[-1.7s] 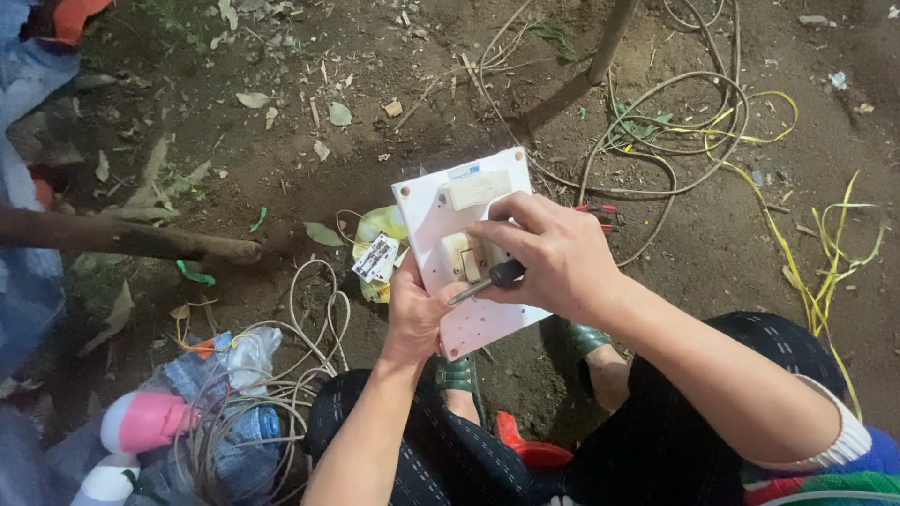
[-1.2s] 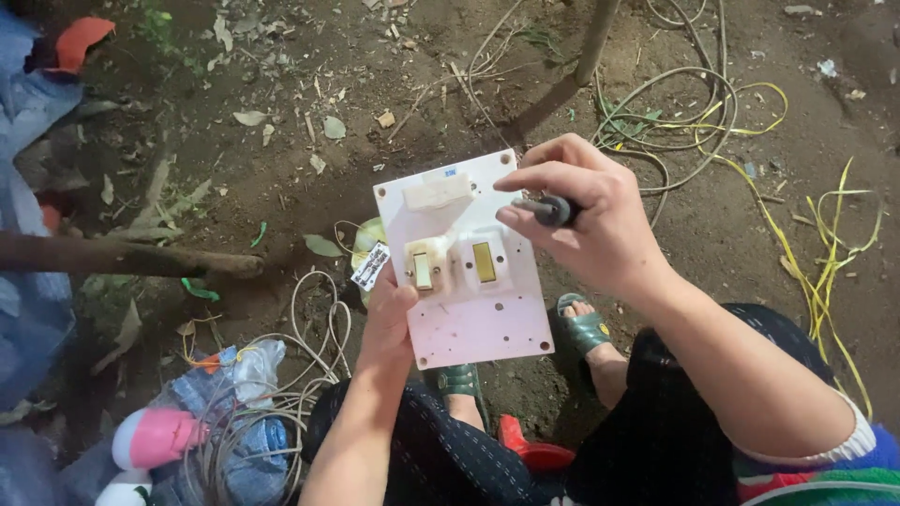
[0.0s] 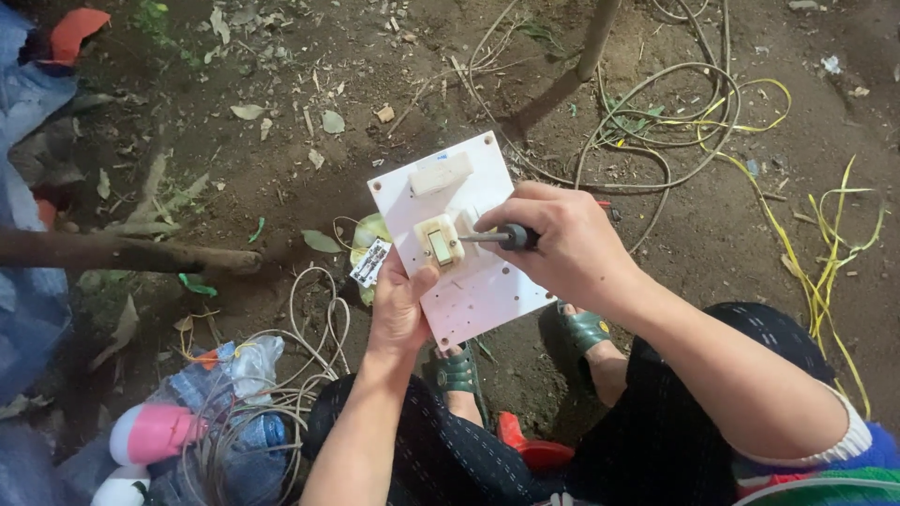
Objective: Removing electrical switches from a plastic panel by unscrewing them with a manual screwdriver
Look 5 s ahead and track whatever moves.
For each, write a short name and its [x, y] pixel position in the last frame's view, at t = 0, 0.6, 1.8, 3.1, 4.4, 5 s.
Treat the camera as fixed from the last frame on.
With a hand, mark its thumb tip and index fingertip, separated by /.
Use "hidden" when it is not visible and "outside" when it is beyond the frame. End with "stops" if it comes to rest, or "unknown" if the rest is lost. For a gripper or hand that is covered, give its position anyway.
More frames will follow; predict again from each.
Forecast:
white plastic switch panel: [461, 240] [431, 237] [424, 237] [415, 232] [412, 225] [421, 229]
black-handled screwdriver: [509, 238] [495, 247] [496, 246] [490, 243] [493, 245] [503, 240]
left hand: [439, 270]/[430, 232] [451, 257]/[425, 243] [462, 261]/[425, 243] [449, 256]/[411, 235] [449, 255]/[411, 235] [457, 253]/[423, 240]
right hand: [495, 247]/[483, 228] [514, 259]/[498, 233] [511, 257]/[514, 232] [496, 252]/[507, 230] [502, 255]/[500, 227] [511, 249]/[517, 230]

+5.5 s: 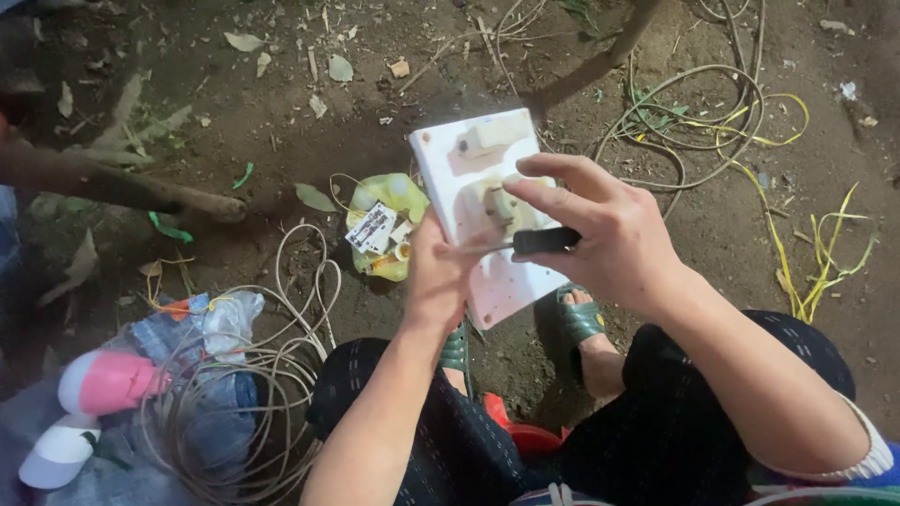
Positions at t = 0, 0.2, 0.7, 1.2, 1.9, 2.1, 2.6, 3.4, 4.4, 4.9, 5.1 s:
white plastic switch panel: [489, 218] [505, 220] [521, 227] [525, 223] [518, 212] [517, 208] [517, 209] [519, 204] [519, 200] [511, 206] [511, 209]
black-handled screwdriver: [527, 243] [530, 248] [556, 219] [568, 210] [577, 200] [583, 189] [586, 186] [593, 196] [586, 196] [554, 214] [541, 217]
left hand: [506, 229]/[487, 201] [526, 239]/[503, 208] [516, 267]/[513, 203] [522, 267]/[518, 196] [527, 268]/[523, 191] [525, 262]/[524, 189] [533, 264]/[523, 189] [520, 266]/[517, 184] [534, 256]/[523, 184] [520, 239]/[512, 188] [521, 238]/[502, 186]
right hand: [509, 249]/[510, 187] [518, 243]/[507, 181] [556, 247]/[522, 172] [564, 244]/[534, 169] [563, 219]/[568, 163] [567, 219]/[579, 170] [567, 231]/[560, 174] [574, 237]/[564, 181] [566, 232]/[561, 183] [550, 227]/[533, 194] [543, 240]/[523, 199]

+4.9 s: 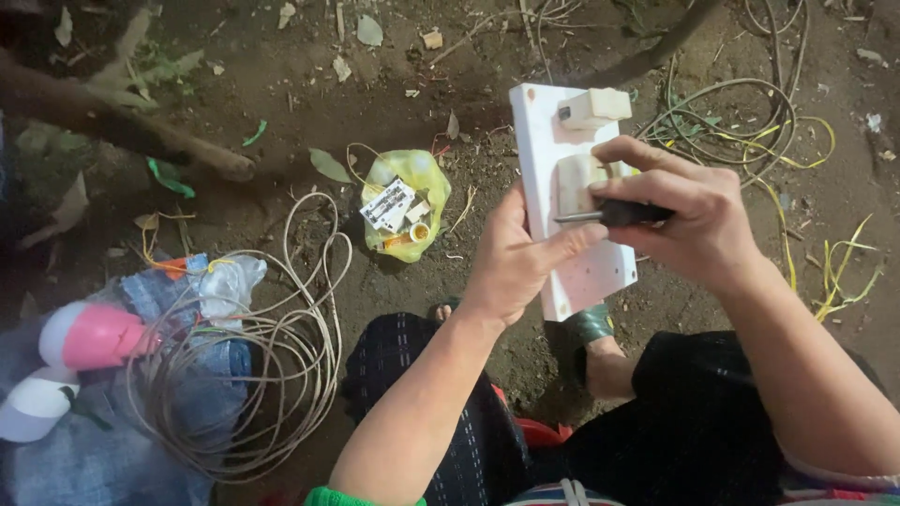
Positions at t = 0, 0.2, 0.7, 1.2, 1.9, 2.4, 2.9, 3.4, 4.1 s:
white plastic switch panel: [575, 200] [573, 203] [582, 205] [580, 203] [580, 211] [565, 206] [564, 213] [543, 163] [497, 157]
black-handled screwdriver: [616, 214] [605, 215] [629, 214] [591, 216] [587, 216] [663, 166] [609, 196] [556, 244] [484, 309]
left hand: [592, 237]/[580, 180] [584, 235]/[564, 176] [558, 226]/[544, 171] [552, 220]/[537, 174] [554, 212]/[537, 172] [513, 217]/[526, 180] [530, 219]/[518, 184] [500, 207]/[493, 159] [425, 232]/[436, 176]
right hand: [606, 226]/[599, 190] [600, 239]/[590, 193] [618, 237]/[609, 161] [593, 224]/[587, 138] [587, 225]/[589, 143] [638, 188]/[662, 175] [620, 202]/[608, 175] [564, 246]/[569, 150] [491, 309]/[503, 218]

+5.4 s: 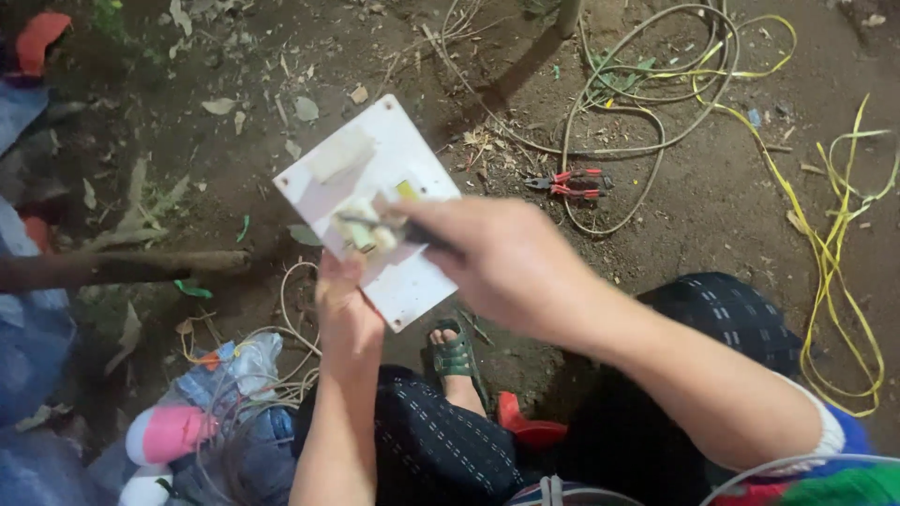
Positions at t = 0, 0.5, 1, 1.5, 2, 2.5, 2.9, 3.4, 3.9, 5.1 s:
white plastic switch panel: [377, 211] [441, 220] [465, 230] [480, 234] stops
black-handled screwdriver: [412, 232] [455, 168] [499, 158] [472, 177] [469, 180] [475, 178] [467, 181] [456, 187] [459, 183] [454, 190]
left hand: [355, 258]/[345, 217] [391, 237]/[403, 225] [407, 244]/[433, 227] [424, 246]/[436, 233] [428, 246]/[438, 228] [438, 248]/[443, 226] [441, 249]/[446, 228] [437, 252]/[443, 228] [440, 254]/[445, 227] [435, 248]/[440, 226]
right hand: [431, 254]/[390, 197] [483, 191]/[450, 138] [500, 153]/[513, 108] [465, 190]/[477, 149] [463, 194]/[474, 152] [454, 197]/[465, 159] [453, 206]/[459, 160] [469, 204]/[437, 154] [456, 199]/[439, 146] [441, 217]/[459, 168]

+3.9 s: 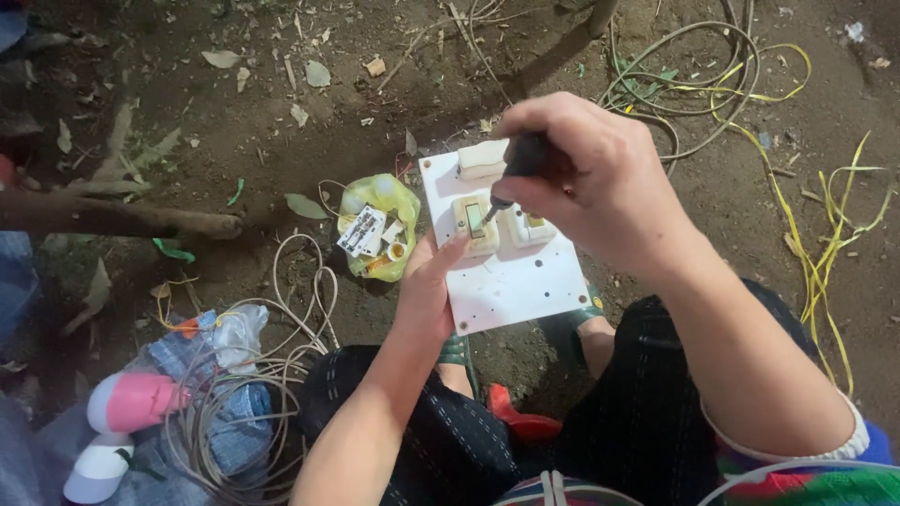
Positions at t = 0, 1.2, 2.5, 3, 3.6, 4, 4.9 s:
black-handled screwdriver: [515, 171] [506, 178] [506, 176] [514, 178] [511, 169] [505, 182] [545, 202]
right hand: [507, 188]/[503, 129] [485, 205]/[518, 155] [477, 203]/[515, 149] [498, 205]/[523, 162] [490, 201]/[512, 122] [489, 212]/[503, 138] [552, 224]/[555, 183]

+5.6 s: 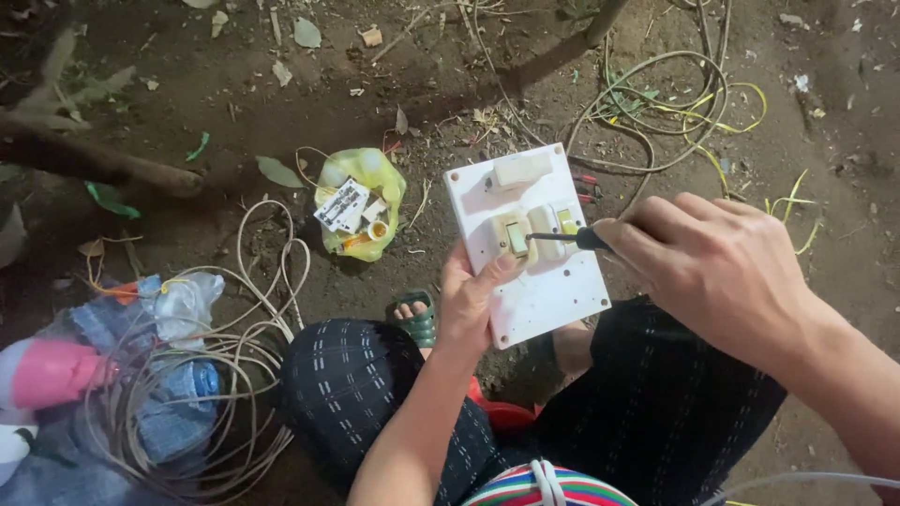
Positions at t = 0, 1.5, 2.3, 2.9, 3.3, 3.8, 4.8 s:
white plastic switch panel: [526, 245] [539, 241] [540, 240] [550, 239] stops
black-handled screwdriver: [586, 238] [609, 247] [600, 243] [610, 248] [599, 251] [598, 252] [591, 251]
left hand: [510, 264]/[500, 229] [545, 276]/[523, 237] [541, 269]/[522, 234] [552, 269]/[537, 237] [556, 267]/[534, 231] [559, 265]/[536, 231] [567, 266]/[538, 231]
right hand: [626, 253]/[608, 219] [645, 253]/[639, 219] [645, 255]/[639, 233] [636, 249]/[632, 223] [638, 250]/[621, 231] [635, 257]/[640, 239] [633, 264]/[630, 246]

